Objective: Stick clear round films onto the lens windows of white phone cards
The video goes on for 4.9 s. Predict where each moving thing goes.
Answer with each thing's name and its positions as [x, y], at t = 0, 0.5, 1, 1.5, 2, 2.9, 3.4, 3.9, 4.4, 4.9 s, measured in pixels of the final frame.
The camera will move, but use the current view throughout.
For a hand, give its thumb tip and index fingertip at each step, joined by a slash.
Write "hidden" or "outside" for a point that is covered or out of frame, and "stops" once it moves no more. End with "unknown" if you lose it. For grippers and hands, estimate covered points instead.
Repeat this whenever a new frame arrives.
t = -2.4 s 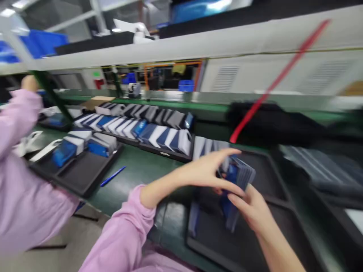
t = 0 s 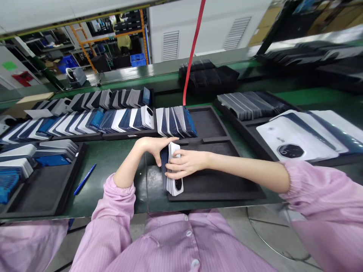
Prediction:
bunch of white phone covers: [188, 121] [188, 121] [188, 121] [190, 120] [190, 119] [189, 120] [198, 126] [213, 135] [187, 136] [173, 115]
left hand: [159, 168]/[178, 139] [158, 167]/[176, 148] [160, 169]/[176, 146] [160, 169]/[175, 143] [163, 169]/[173, 144] [164, 168]/[174, 145] [169, 161]/[173, 154] [189, 158]/[197, 120] [175, 144]/[179, 117] [174, 129]/[168, 119]
right hand: [173, 173]/[168, 177] [180, 166]/[168, 162] [183, 169]/[178, 166] [190, 135]/[189, 120] [190, 133]/[187, 123] [192, 130]/[189, 122] unknown

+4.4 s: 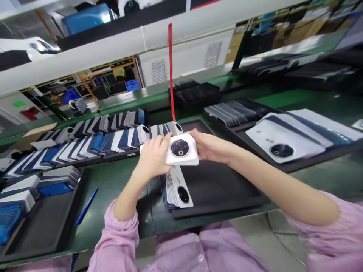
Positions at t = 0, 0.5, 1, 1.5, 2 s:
stack of white phone covers with blue backs: [178, 187] [175, 180] [175, 177] [182, 169] [186, 172]
bunch of white phone covers: [179, 150] [164, 133] [165, 133] [171, 130] [211, 134]
left hand: [171, 158]/[170, 133] [166, 144]/[161, 136] [168, 146]/[163, 138] [180, 142]/[169, 121] [201, 137]/[212, 132]
right hand: [186, 133]/[178, 139] [174, 205]/[165, 183] [175, 197]/[165, 181] [191, 187]/[182, 181] [192, 187]/[189, 187]

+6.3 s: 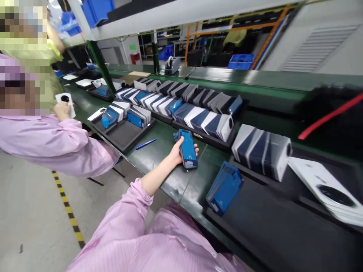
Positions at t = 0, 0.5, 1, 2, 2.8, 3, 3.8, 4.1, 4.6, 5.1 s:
blue pen: [146, 144] [142, 145] [190, 131] outside outside outside outside outside outside outside
stack of white phone covers with blue backs: [187, 149] hidden hidden [304, 156] [302, 149] [302, 148] [299, 149] [316, 157] [302, 153] [303, 149]
small bunch of blue-backed phone covers: hidden hidden hidden hidden hidden hidden hidden hidden [357, 172] outside

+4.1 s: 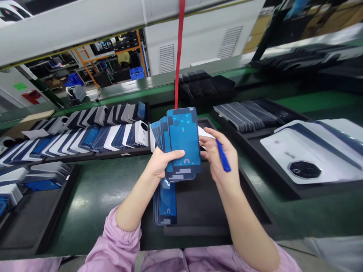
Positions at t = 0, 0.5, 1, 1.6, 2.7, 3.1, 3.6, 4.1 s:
blue pen: [223, 156] [219, 158] [226, 154] [227, 151] [212, 187] [273, 202] [223, 207] [226, 203]
stack of white phone covers with blue backs: [177, 142] [171, 144] [168, 141] [172, 155] [152, 153] [164, 150] [168, 155] [168, 155]
small bunch of blue-backed phone covers: hidden [193, 141] [200, 137] [202, 142] [205, 182] [208, 198] stops
left hand: [187, 153]/[181, 140] [181, 144]/[175, 135] [184, 146]/[172, 136] [178, 152]/[176, 143] [134, 126]/[166, 126] [152, 129]/[178, 134] [157, 134]/[185, 141] [159, 134]/[185, 141]
right hand: [204, 140]/[204, 134] [192, 146]/[195, 141] [202, 140]/[199, 135] [202, 142]/[203, 135] [202, 171]/[205, 165] [228, 175]/[211, 163] [180, 191]/[186, 202] [183, 188]/[190, 197]

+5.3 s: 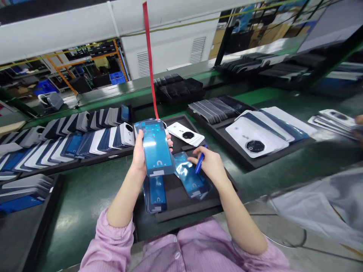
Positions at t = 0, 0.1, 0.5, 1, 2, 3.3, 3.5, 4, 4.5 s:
blue pen: [200, 162] [215, 164] [201, 183] [198, 181] [200, 171] [205, 178] [225, 172] [224, 170] [215, 190]
stack of white phone covers with blue backs: [155, 147] [157, 148] [158, 148] [157, 147] [149, 144] [158, 148] [153, 139] [148, 143] [165, 151]
single blue-backed phone cover: hidden hidden hidden hidden [187, 174] [183, 189] [183, 189] hidden hidden
single blue-backed phone cover: hidden hidden hidden hidden hidden [158, 150] [168, 150] [194, 167] [190, 181]
left hand: [142, 130]/[165, 132] [143, 132]/[167, 134] [148, 135]/[170, 137] [147, 135]/[167, 135] [136, 131]/[157, 132] [150, 137]/[168, 138] [162, 138]/[165, 135] [145, 130]/[153, 127] [160, 139]/[171, 135]
right hand: [188, 156]/[196, 157] [200, 150]/[196, 150] [163, 177]/[173, 182] [165, 174]/[176, 183] [188, 161]/[195, 159] [170, 173]/[183, 178] [196, 149]/[194, 151] [196, 160]/[205, 161] [187, 178]/[186, 177]

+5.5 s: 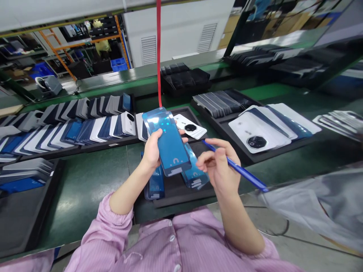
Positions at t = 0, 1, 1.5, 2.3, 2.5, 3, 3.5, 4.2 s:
blue pen: [237, 168] [212, 183] [211, 183] [234, 158] [214, 163] [221, 179] [216, 179] [240, 173]
stack of white phone covers with blue backs: [168, 141] [164, 139] [163, 139] [157, 130] [153, 129] [172, 142] [171, 141] [159, 133]
single blue-backed phone cover: [170, 143] [169, 141] [169, 140] [203, 145] [191, 162] hidden hidden hidden
left hand: [163, 128]/[176, 126] [165, 127]/[171, 127] [165, 127]/[172, 127] [163, 121]/[165, 120] [149, 117]/[162, 117] [158, 124]/[183, 132] [157, 126]/[183, 132] [160, 130]/[162, 120]
right hand: [211, 148]/[201, 148] [181, 174]/[185, 178] [180, 174]/[185, 179] [207, 150]/[210, 148] [202, 154]/[204, 150] [180, 173]/[186, 171] [177, 170]/[189, 176] [224, 153]/[219, 152]

